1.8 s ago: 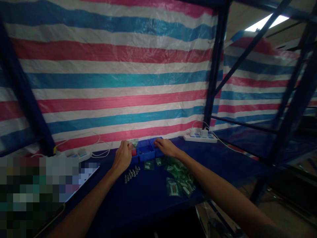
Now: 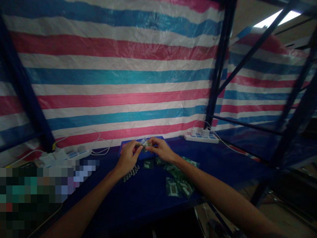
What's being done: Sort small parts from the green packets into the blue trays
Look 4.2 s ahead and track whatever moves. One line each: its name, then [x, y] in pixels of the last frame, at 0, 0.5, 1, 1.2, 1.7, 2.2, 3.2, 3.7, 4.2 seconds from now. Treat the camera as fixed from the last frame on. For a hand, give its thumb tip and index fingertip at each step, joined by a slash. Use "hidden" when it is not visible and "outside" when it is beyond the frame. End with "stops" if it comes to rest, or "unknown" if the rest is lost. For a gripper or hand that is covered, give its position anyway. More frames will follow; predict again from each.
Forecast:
small orange-red tool: hidden hidden [149, 146] [148, 146] [151, 148] [153, 151] [153, 151] stops
left hand: [142, 146]/[141, 148] [143, 146]/[141, 148] [141, 144]/[140, 145] [142, 146]/[142, 146] [143, 147]/[142, 146] [137, 146]/[140, 139] [141, 150]/[145, 143] [140, 146]/[142, 149] [142, 148]/[144, 146]
right hand: [145, 147]/[149, 146] [146, 146]/[148, 144] [146, 145]/[150, 143] [146, 146]/[150, 143] [146, 148]/[148, 144] [148, 144]/[147, 142] [149, 143]/[150, 139] [147, 145]/[148, 148] [148, 143]/[149, 144]

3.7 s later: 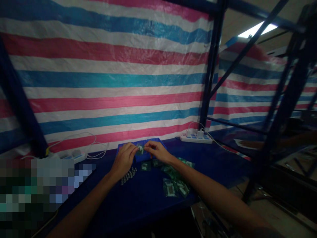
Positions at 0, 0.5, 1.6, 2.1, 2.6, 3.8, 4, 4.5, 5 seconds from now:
left hand: [138, 148]/[139, 151] [139, 151]/[141, 148] [139, 149]/[138, 152] [140, 150]/[139, 153] [138, 148]/[139, 150] [138, 149]/[140, 146] [136, 152]/[141, 146] [136, 150]/[139, 141] [139, 149]/[138, 155]
right hand: [144, 148]/[146, 150] [145, 146]/[146, 146] [147, 144]/[146, 144] [146, 146]/[146, 143] [145, 147]/[145, 147] [145, 147]/[147, 145] [146, 147]/[146, 146] [145, 146]/[147, 146] [145, 146]/[145, 148]

